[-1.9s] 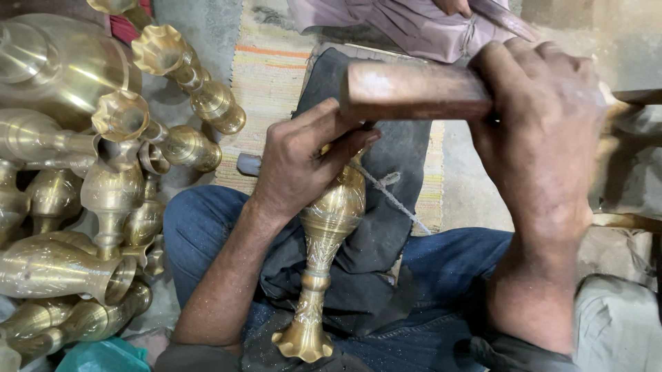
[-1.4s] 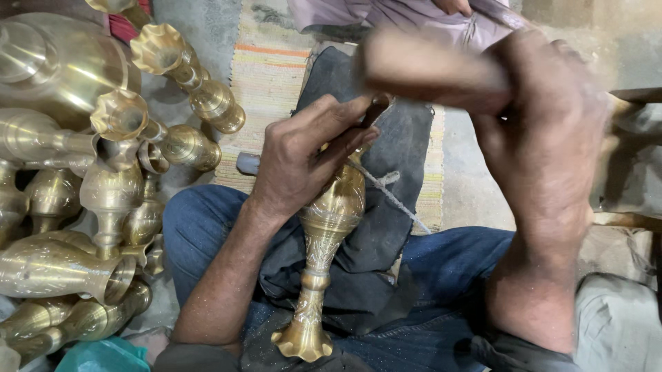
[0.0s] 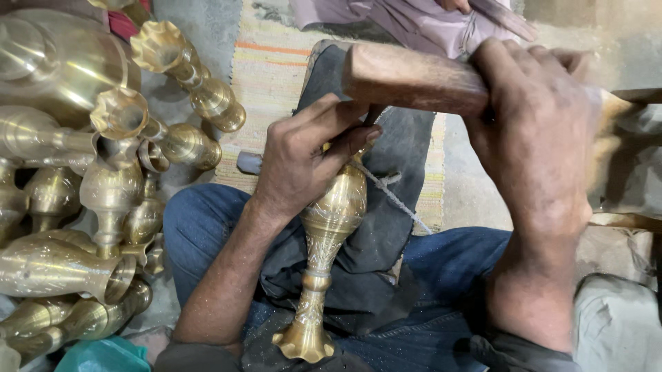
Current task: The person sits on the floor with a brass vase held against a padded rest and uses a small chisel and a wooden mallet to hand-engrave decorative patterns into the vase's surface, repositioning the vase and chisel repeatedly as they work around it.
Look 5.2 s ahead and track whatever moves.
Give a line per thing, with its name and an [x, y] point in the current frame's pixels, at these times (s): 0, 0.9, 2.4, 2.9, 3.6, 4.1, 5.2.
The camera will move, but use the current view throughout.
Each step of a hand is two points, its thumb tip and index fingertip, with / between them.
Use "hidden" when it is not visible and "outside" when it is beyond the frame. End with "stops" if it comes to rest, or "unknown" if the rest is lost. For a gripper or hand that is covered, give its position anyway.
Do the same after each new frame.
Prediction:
wooden mallet: [460, 87] [459, 69] [449, 76] [452, 46] [491, 34] [452, 52] [462, 39]
small metal chisel: [370, 117] [380, 111] [377, 120] [357, 105] [356, 109] [353, 105] [361, 104]
left hand: [377, 136]/[372, 106] [380, 136]/[377, 92] [383, 140]/[387, 108] [358, 131]/[356, 93] stops
right hand: [472, 88]/[479, 74] [440, 76]/[465, 53] [438, 80]/[460, 61] [451, 64]/[475, 45] [476, 61]/[497, 47] [441, 87]/[466, 62] [431, 79]/[460, 56]

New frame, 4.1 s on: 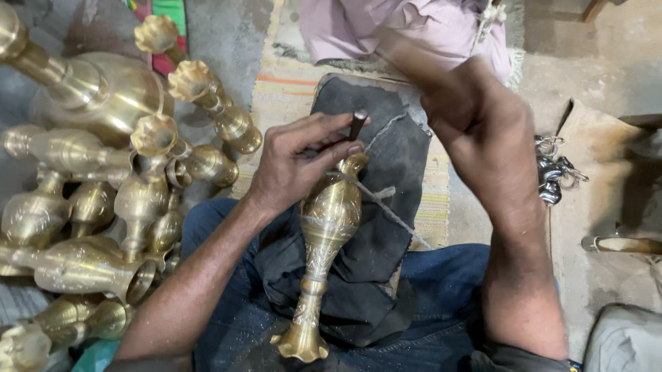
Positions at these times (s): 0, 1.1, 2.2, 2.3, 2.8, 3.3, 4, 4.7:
wooden mallet: [440, 83] [450, 71] [420, 105] [441, 81] [388, 104] [377, 136] [446, 106] [468, 94]
small metal chisel: [355, 128] [362, 127] [357, 133] [358, 130] [322, 116] [342, 130] [354, 144] [356, 145]
left hand: [352, 152]/[353, 118] [355, 153]/[357, 118] [353, 154]/[356, 130] [351, 154]/[357, 120] [325, 136]/[330, 109] [352, 148]/[346, 117] [353, 161]/[348, 134] [356, 163]/[360, 134]
right hand: [432, 112]/[452, 91] [424, 106]/[448, 85] [433, 111]/[446, 93] [431, 111]/[446, 93] [379, 140]/[390, 105] [366, 168]/[365, 165] [461, 111]/[462, 91] [433, 108]/[447, 102]

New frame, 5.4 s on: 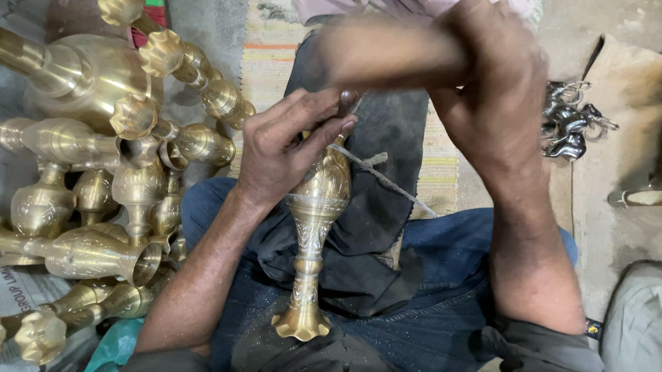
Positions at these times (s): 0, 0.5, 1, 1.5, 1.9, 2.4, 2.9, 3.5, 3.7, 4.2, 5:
wooden mallet: [429, 57] [416, 56] [411, 75] [415, 65] [412, 72] [415, 67] [408, 67] [408, 54] [412, 51] [432, 45] [454, 34]
small metal chisel: [344, 107] [345, 109] [344, 115] [345, 110] [344, 112] [344, 110] [346, 111] [352, 101] [353, 101] [357, 102] [362, 103]
left hand: [346, 130]/[341, 101] [348, 129]/[342, 95] [351, 131]/[350, 105] [350, 129]/[345, 97] [353, 129]/[350, 101] [349, 129]/[344, 103] [350, 129]/[349, 98] [354, 126]/[350, 86] [353, 128]/[352, 87] [353, 129]/[355, 86] [354, 132]/[358, 91]
right hand: [433, 69]/[438, 33] [442, 64]/[440, 42] [446, 81]/[446, 50] [431, 66]/[435, 23] [441, 78]/[443, 48] [436, 67]/[439, 35] [422, 66]/[430, 38] [416, 53]/[434, 35] [411, 52]/[433, 39] [423, 49]/[435, 42] [423, 58]/[428, 34]

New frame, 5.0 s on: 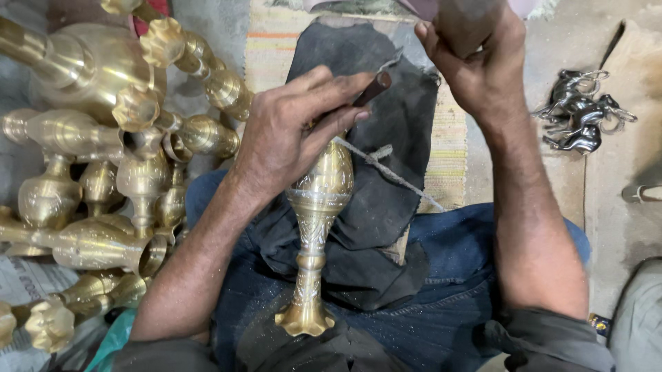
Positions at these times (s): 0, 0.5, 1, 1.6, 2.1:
wooden mallet: [465, 21] [432, 36] [452, 14] [411, 54] [452, 16]
small metal chisel: [368, 94] [344, 93] [346, 92] [344, 96] [352, 85]
left hand: [360, 124]/[365, 81] [348, 117]/[345, 78] [349, 118]/[346, 78] [352, 111]/[352, 81] [349, 115]/[346, 74]
right hand: [432, 46]/[439, 20] [451, 41]/[455, 13] [447, 41]/[464, 9] [432, 58]/[439, 24] [423, 43]/[446, 13]

